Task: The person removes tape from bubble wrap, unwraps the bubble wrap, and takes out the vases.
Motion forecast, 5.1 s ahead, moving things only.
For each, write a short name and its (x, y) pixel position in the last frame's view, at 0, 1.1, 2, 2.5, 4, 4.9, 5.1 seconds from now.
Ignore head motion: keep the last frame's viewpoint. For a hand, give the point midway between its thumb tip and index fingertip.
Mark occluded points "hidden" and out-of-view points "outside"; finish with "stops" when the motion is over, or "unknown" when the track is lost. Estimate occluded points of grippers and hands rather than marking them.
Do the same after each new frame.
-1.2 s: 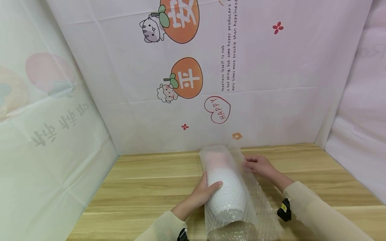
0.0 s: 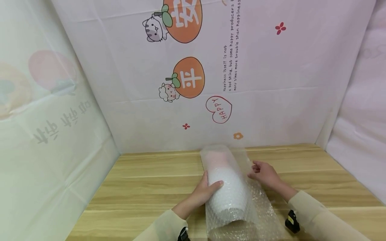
right hand: (255, 169) (252, 177) (252, 181) stops

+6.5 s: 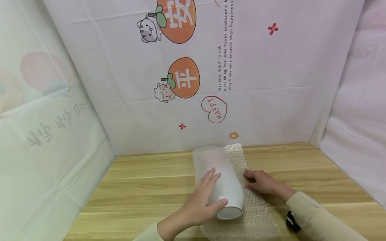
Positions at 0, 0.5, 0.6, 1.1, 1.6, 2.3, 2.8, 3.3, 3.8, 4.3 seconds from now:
bubble wrap sheet: (229, 193) (226, 194) (225, 194) (223, 194) (221, 195) (218, 195) (216, 195) (213, 196) (210, 196) (207, 196)

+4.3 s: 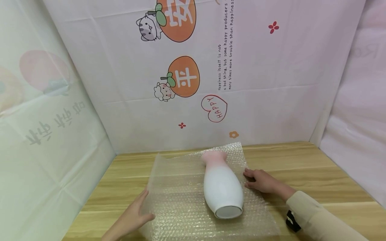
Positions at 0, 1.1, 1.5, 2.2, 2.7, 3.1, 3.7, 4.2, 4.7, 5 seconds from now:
left hand: (155, 202) (153, 210) (153, 211) (154, 212) (153, 210) (154, 203) (171, 184) (192, 174) (202, 165) (205, 164)

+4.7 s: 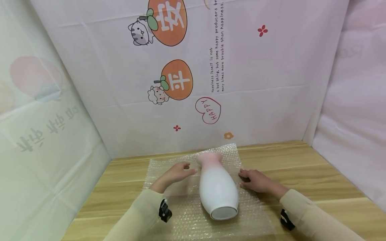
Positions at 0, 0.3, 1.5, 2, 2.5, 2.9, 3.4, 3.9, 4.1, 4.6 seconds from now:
left hand: (197, 166) (201, 165) (214, 164) (216, 160) stops

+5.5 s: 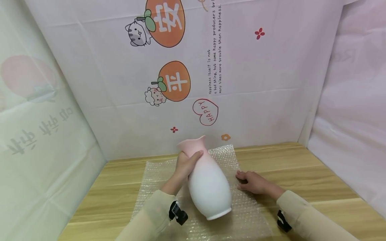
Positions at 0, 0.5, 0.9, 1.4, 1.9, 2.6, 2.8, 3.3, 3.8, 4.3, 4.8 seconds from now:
pink and white vase: (207, 179) (195, 172) (185, 168) (172, 165) (155, 162) (133, 163) (128, 164) (119, 166) (111, 169) (101, 172) (95, 173)
left hand: (201, 152) (190, 145) (182, 143) (172, 146) (155, 145) (130, 146) (125, 146) (115, 148) (107, 151) (98, 153) (91, 155)

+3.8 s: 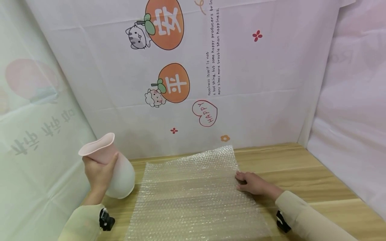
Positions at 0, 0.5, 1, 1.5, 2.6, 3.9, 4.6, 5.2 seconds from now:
pink and white vase: (112, 169) (102, 172) (96, 173) (92, 174) (86, 177) stops
left hand: (108, 152) (98, 154) (92, 155) (87, 156) (80, 161) stops

